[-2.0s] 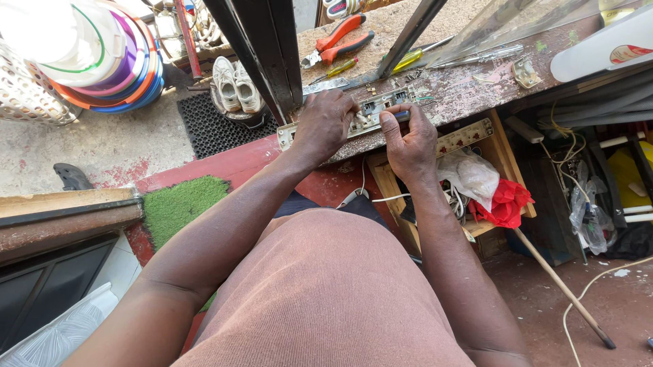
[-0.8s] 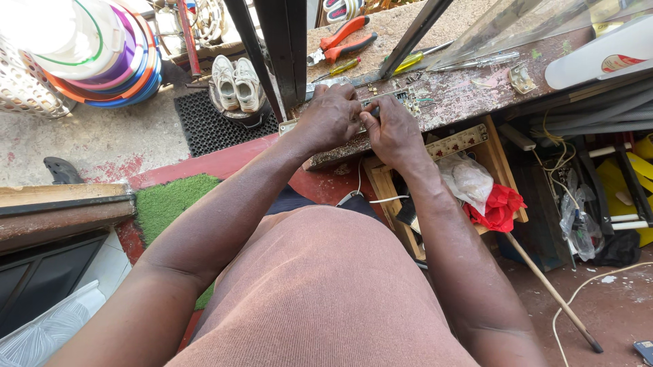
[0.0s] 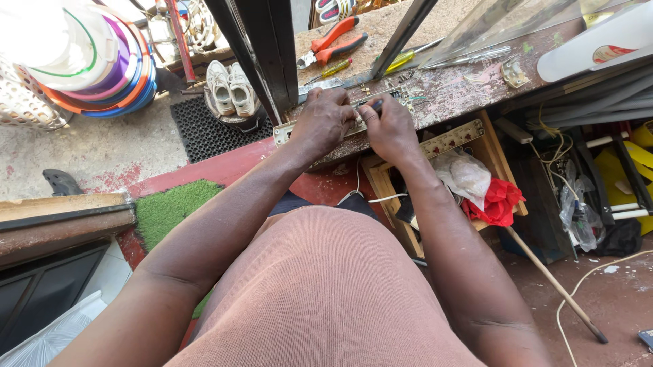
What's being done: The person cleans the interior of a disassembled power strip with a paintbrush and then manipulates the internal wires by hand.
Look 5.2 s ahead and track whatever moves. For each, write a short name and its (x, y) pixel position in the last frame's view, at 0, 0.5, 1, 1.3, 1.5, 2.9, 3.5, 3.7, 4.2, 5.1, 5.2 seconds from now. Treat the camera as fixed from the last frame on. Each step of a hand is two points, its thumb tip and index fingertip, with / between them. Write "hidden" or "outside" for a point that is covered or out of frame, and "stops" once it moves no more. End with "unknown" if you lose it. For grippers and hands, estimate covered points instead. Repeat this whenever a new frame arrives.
disassembled white power strip: (357, 114) (364, 114) (367, 114) (367, 114) (370, 111) (369, 111) (370, 114) (374, 110) (375, 112) (395, 112) (390, 116)
small blue-handled screwdriver: (373, 106) (397, 122) (395, 124) (389, 124) (385, 124) (380, 126) (397, 118) (396, 122) (406, 131) (435, 126) (431, 128)
left hand: (355, 121)/(355, 118) (357, 115)/(355, 111) (362, 119)/(361, 115) (363, 120)/(364, 117) (362, 121)/(364, 120) (360, 130)/(363, 120) (361, 128)/(365, 116) (360, 124)/(364, 121) (361, 118)/(361, 113) (384, 112)/(385, 103) (375, 117)/(377, 113)
right hand: (363, 107)/(370, 107) (387, 118)/(387, 117) (384, 119)/(389, 118) (377, 122)/(383, 117) (374, 123)/(378, 114) (369, 124)/(378, 120) (383, 113)/(387, 115) (386, 117)/(389, 116) (396, 123)/(402, 124) (422, 115)/(429, 118) (420, 118)/(427, 121)

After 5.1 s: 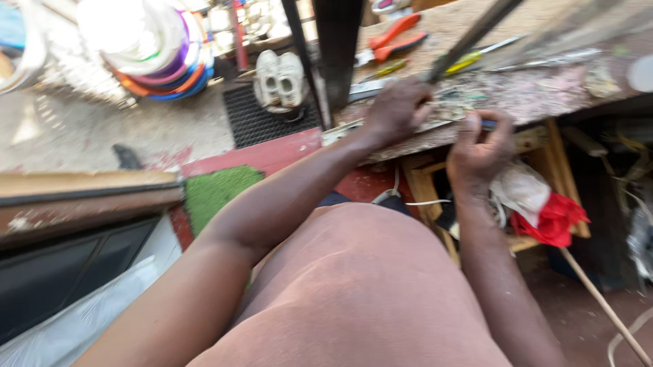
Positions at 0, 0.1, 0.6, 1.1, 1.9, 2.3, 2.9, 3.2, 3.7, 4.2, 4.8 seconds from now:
disassembled white power strip: (441, 108) (435, 112) (431, 113) (426, 114) (417, 112) (421, 112) (415, 116) (419, 118) (417, 117) stops
small blue-handled screwdriver: (486, 124) (481, 126) (470, 123) (447, 116) (440, 104) (451, 108) (439, 104) (455, 102) (444, 108) (444, 113) (439, 109)
left hand: (429, 108)/(430, 98) (418, 112)/(420, 108) (413, 115)/(412, 112) (415, 118)/(413, 113) (408, 140)/(420, 104) (408, 142)/(425, 104) (407, 144)/(421, 97) (408, 143)/(424, 93) (408, 144)/(423, 92) (408, 144)/(426, 87) (408, 142)/(425, 86)
right hand: (472, 112)/(479, 115) (469, 116)/(476, 119) (457, 114)/(465, 116) (434, 114)/(444, 112) (426, 105)/(436, 101) (437, 106)/(445, 105) (424, 105)/(433, 105) (439, 98)/(447, 99) (430, 109)/(442, 106) (432, 110)/(443, 108) (429, 108)/(435, 110)

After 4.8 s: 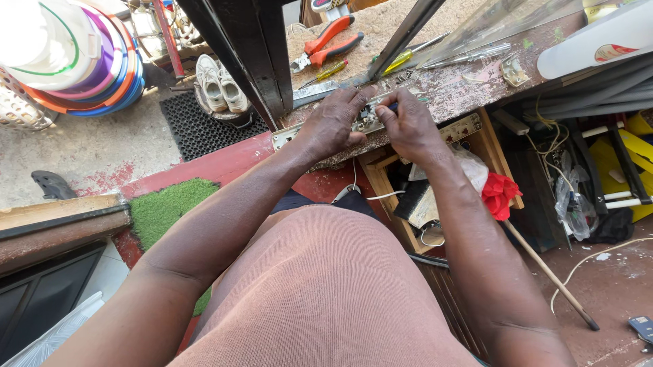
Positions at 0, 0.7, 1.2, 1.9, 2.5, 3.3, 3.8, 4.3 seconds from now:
disassembled white power strip: (366, 117) (390, 108) (403, 107) (414, 99) (403, 113) (378, 128) stops
small blue-handled screwdriver: (391, 107) (426, 106) (428, 110) (412, 119) (406, 113) (410, 108) (414, 109) (493, 111)
left hand: (365, 142)/(375, 86) (382, 125)/(377, 116) (379, 114)/(379, 106) (379, 106)/(379, 100) (383, 99)/(381, 95) (393, 91)/(388, 92) (393, 87)/(389, 89) (399, 93)/(397, 94)
right hand: (381, 107)/(387, 108) (411, 96)/(418, 102) (413, 101)/(417, 106) (398, 110)/(409, 112) (392, 111)/(392, 106) (407, 107)/(405, 109) (414, 111)/(409, 112) (484, 113)/(473, 111)

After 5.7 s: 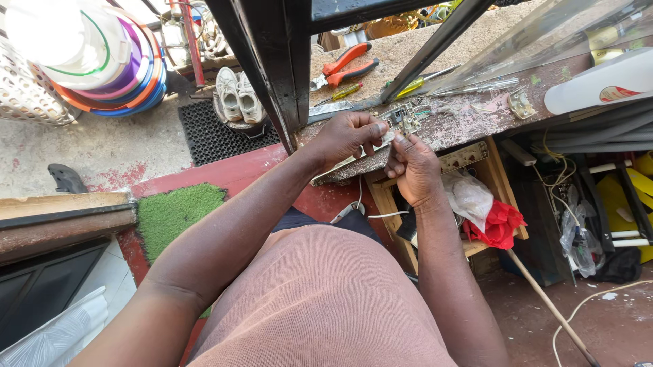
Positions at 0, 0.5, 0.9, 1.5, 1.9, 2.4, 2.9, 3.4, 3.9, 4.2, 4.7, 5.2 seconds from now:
disassembled white power strip: (384, 135) (384, 135) (384, 135) (384, 135) (350, 132) (335, 139) (335, 136) (327, 135) stops
small blue-handled screwdriver: (406, 129) (408, 121) (397, 126) (384, 146) (379, 149) (376, 145) (363, 143) (374, 143) (360, 141) (367, 143) (357, 152) (355, 153)
left hand: (385, 126)/(382, 137) (385, 134)/(386, 119) (373, 140)/(369, 133) (353, 144)/(359, 136) (351, 141)/(358, 135) (346, 159)/(357, 120) (345, 158)/(350, 113) stops
right hand: (399, 136)/(399, 142) (399, 128)/(396, 130) (381, 130)/(384, 129) (385, 148)/(388, 142) (373, 148)/(375, 143) (368, 145)/(370, 140) (354, 144)/(359, 140) (363, 140)/(366, 139) (353, 142)/(356, 140) (358, 141)/(363, 139) (348, 152)/(355, 148) (351, 154)/(356, 147)

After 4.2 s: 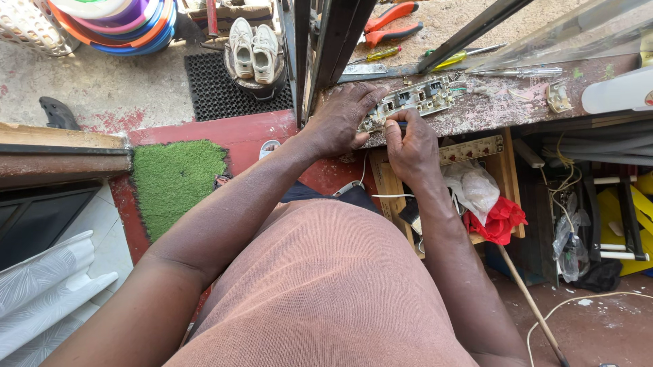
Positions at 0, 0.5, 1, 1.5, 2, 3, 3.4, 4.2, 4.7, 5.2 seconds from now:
small blue-handled screwdriver: (398, 124) (385, 132) (384, 133) (390, 135) (394, 125) (398, 128) (392, 135) (384, 135) (401, 130) (402, 123)
right hand: (389, 120)/(394, 119) (376, 131)/(383, 127) (380, 133)/(386, 126) (380, 129)/(386, 128) (384, 119)/(390, 119) (389, 122)/(393, 124) (383, 134)/(389, 129) (378, 135)/(386, 129) (390, 123)/(394, 124) (396, 121)/(396, 122)

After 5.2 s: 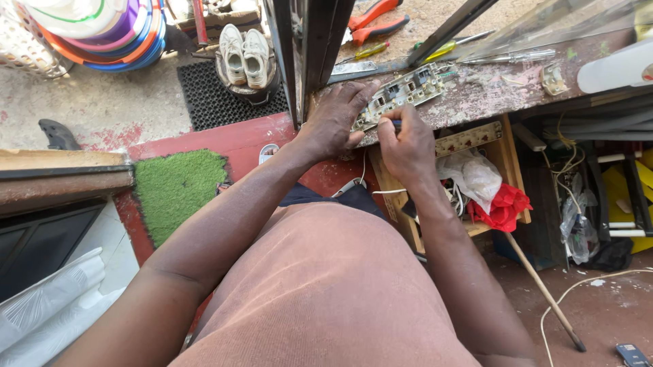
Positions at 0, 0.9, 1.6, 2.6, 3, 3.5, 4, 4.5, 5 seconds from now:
small blue-handled screwdriver: (394, 122) (401, 126) (404, 123) (398, 119) (386, 120) (379, 124) (388, 121) (384, 123) (379, 123)
left hand: (363, 139)/(377, 82) (363, 139)/(372, 73) (364, 143)/(370, 89) (357, 115)/(356, 113) (360, 118)/(356, 114) (355, 123)/(358, 112) (364, 129)/(358, 125) stops
right hand: (387, 121)/(388, 122) (387, 123)/(388, 121) (389, 127)/(391, 126) (398, 119)/(404, 110) (373, 121)/(378, 114) (371, 128)/(372, 116) (381, 125)/(384, 116) (375, 125)/(379, 119) (372, 124)/(375, 116)

